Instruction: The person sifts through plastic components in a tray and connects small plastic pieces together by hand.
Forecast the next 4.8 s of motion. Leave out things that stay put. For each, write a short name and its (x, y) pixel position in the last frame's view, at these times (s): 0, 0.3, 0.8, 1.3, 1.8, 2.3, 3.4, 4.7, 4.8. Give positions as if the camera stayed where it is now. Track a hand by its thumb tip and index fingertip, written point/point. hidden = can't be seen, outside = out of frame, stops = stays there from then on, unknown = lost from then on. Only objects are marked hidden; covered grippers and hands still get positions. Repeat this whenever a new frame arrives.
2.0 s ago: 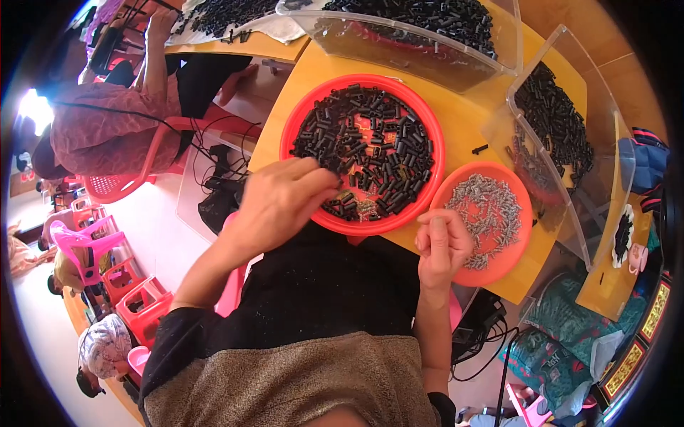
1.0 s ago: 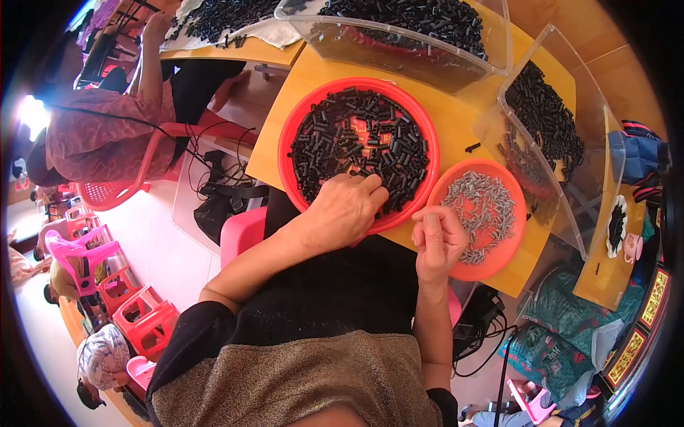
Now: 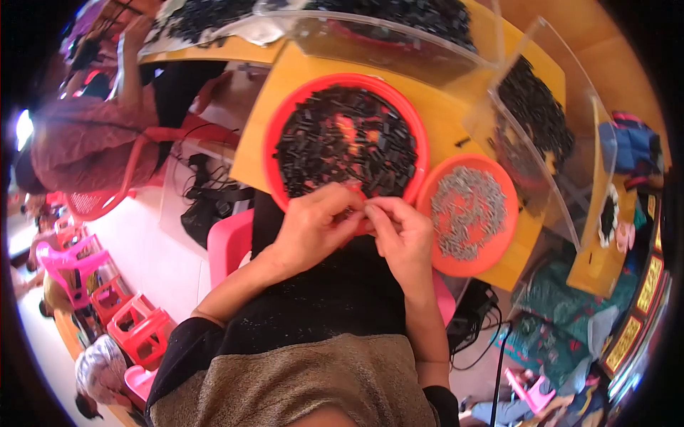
small black plastic tube: hidden hidden hidden hidden (348, 178) (347, 187) (326, 212) (340, 197) (339, 196)
tiny metal insert: hidden (354, 206) (399, 196) (390, 195) (373, 190) (358, 189) hidden hidden hidden
left hand: (357, 224)/(355, 217) (345, 214)/(351, 208) (321, 195)/(324, 187) (330, 178)/(334, 167) (336, 184)/(353, 177) (340, 193)/(352, 188) (316, 220)/(330, 211) (332, 208)/(340, 194) (332, 207)/(340, 191)
right hand: (370, 218)/(367, 215) (364, 213)/(358, 210) (403, 208)/(401, 202) (395, 207)/(393, 202) (376, 205)/(376, 197) (367, 205)/(369, 198) (360, 190)/(364, 186) (346, 215)/(353, 204) (346, 215)/(352, 205)

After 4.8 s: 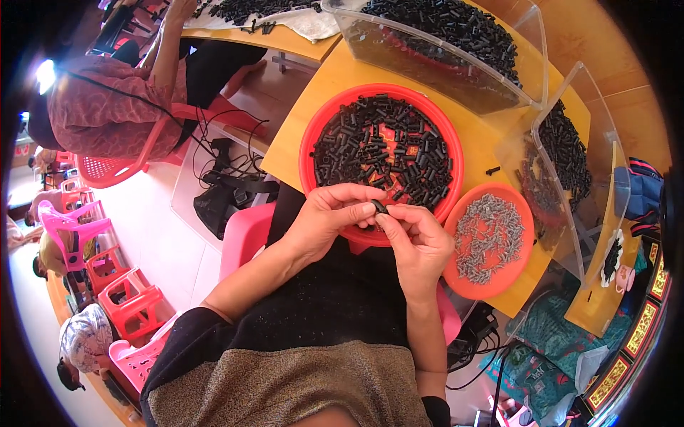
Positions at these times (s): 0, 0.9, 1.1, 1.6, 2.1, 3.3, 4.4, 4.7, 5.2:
small black plastic tube: (379, 207) (376, 209) (377, 210) (386, 216) (388, 219) (391, 215) (386, 214) (385, 217) (384, 224)
left hand: (370, 217)/(380, 203) (371, 211)/(377, 203) (372, 213)/(379, 205) (380, 221)/(383, 207) (379, 222)/(381, 211) (386, 228)/(393, 210) (379, 223)/(387, 208) stops
right hand: (383, 227)/(391, 218) (380, 230)/(390, 224) (382, 230)/(391, 226) (385, 231)/(408, 216) (386, 234)/(414, 223) (389, 234)/(411, 226) (387, 235)/(393, 230) (384, 236)/(394, 230) (379, 241)/(399, 221)

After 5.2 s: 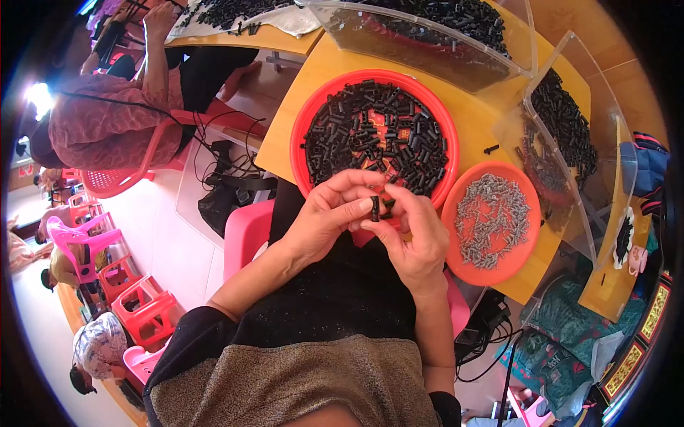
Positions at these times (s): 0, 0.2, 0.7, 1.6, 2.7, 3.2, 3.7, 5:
left hand: (370, 208)/(379, 190) (372, 210)/(380, 186) (371, 220)/(375, 233) (366, 242)/(367, 256) (371, 240)/(367, 244) (367, 240)/(365, 249) (391, 262)/(385, 235) (564, 73)/(550, 42)
right hand: (371, 226)/(390, 204) (366, 233)/(379, 200) (361, 241)/(374, 208) (360, 256)/(383, 248) (361, 246)/(383, 242) (358, 252)/(380, 245) (338, 265)/(371, 249) (363, 249)/(378, 254)

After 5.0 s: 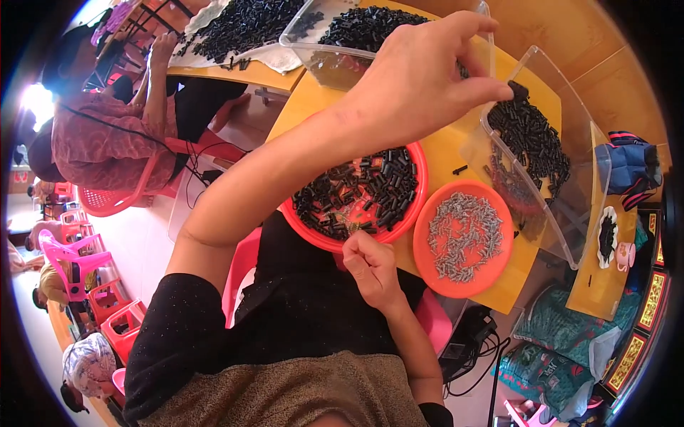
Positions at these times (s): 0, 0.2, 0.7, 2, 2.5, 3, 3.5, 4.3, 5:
left hand: (502, 92)/(491, 66) (392, 132)/(388, 125) (376, 153)/(371, 147) (388, 185)/(384, 181) (394, 225)/(396, 219) outside (451, 422)/(455, 413) (373, 181)/(370, 175) (366, 187)/(366, 179)
right hand: (339, 265)/(354, 271) (323, 273)/(344, 276) (311, 285)/(335, 279) (306, 292)/(333, 285) (305, 293)/(329, 288) (309, 286)/(321, 285) (312, 285)/(322, 282) (303, 290)/(324, 284) (305, 290)/(328, 283)

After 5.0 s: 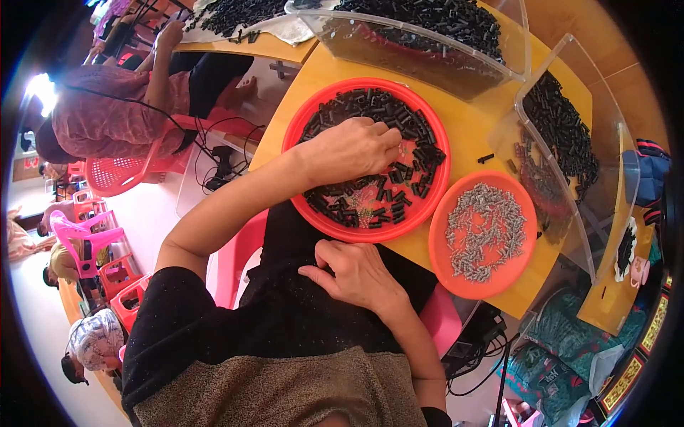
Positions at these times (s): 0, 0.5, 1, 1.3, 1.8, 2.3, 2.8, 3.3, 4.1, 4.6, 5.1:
left hand: (382, 169)/(383, 161) (411, 207)/(408, 195) (404, 212)/(406, 204) (390, 215)/(391, 209) (379, 229)/(380, 221) (351, 137)/(352, 130) (340, 131)/(342, 124) (365, 111)/(372, 106) (327, 125)/(328, 121) (330, 136)/(334, 130) (332, 140)/(340, 133)

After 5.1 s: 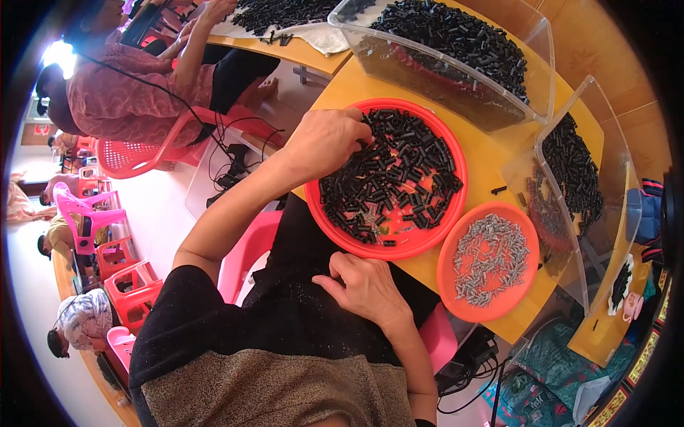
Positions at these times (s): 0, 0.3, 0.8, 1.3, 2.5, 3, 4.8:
left hand: (358, 156)/(367, 150) (362, 158)/(367, 150) (368, 155)/(359, 149) (427, 237)/(428, 225) (374, 187)/(373, 173) (359, 166)/(358, 162) (344, 203)/(343, 196)

